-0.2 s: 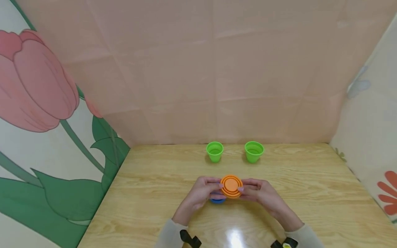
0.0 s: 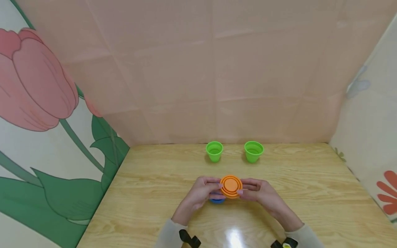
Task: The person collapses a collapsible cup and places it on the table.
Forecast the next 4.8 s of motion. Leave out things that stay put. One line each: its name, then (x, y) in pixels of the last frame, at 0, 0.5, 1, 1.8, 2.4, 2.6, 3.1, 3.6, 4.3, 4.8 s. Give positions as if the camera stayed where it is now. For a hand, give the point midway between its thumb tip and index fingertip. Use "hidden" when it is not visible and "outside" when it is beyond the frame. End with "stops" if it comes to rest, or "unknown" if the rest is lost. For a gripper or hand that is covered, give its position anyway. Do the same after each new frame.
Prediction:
orange collapsible cup: (231, 187) (232, 188) (235, 185) (233, 186) (233, 186) (234, 187) (236, 188) (237, 190) (244, 193) (256, 192)
left hand: (231, 185) (232, 186) (232, 185) (234, 187) (233, 185) (234, 186) (235, 185) (236, 186) (243, 190) (256, 190)
right hand: (246, 187) (243, 188) (246, 187) (247, 187) (250, 183) (250, 184) (252, 185) (252, 187) (259, 191) (271, 189)

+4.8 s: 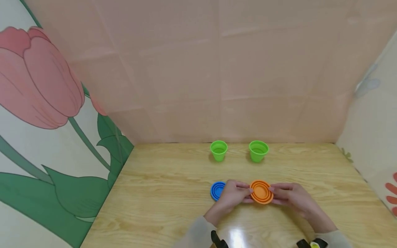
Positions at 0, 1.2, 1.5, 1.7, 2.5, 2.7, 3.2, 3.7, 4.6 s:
orange collapsible cup: (261, 192) (274, 193) (272, 193) (271, 193) (270, 193) (269, 194) (274, 189) stops
left hand: (260, 190) (270, 193) (270, 194) (269, 194) (267, 193) (267, 193) (265, 192) (247, 177) (217, 167)
right hand: (276, 190) (287, 194) (288, 194) (287, 194) (288, 194) (289, 193) (289, 190) (281, 180) (249, 167)

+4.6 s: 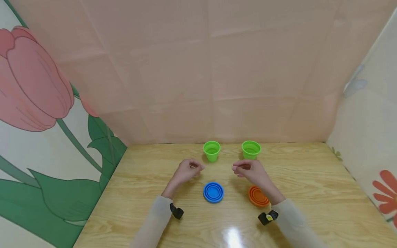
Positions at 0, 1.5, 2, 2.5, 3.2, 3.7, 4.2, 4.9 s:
green collapsible cup: (212, 151) (211, 150) (212, 150) (212, 152) (214, 163) (219, 177) (221, 185) (223, 185)
left hand: (210, 168) (217, 150) (217, 150) (217, 151) (220, 162) (222, 177) (223, 184) (226, 181)
right hand: (241, 167) (223, 152) unknown

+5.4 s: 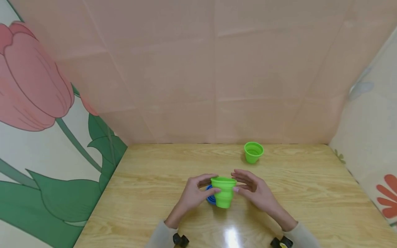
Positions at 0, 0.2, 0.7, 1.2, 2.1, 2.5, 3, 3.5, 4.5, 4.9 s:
green collapsible cup: (223, 192) (223, 192) (226, 192) (229, 190) (232, 193) (229, 195) (228, 195) (229, 196) stops
left hand: (227, 182) (226, 183) (227, 184) (229, 183) (232, 188) stops
right hand: (241, 180) (240, 181) (240, 184) (243, 185) (245, 188) (242, 189) (240, 188) (240, 192) stops

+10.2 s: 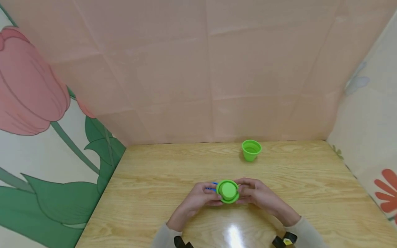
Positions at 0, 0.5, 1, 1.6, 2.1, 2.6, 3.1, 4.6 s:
green collapsible cup: (228, 192) (228, 191) (228, 191) (226, 195) (228, 198) (229, 200) (229, 200) (227, 197)

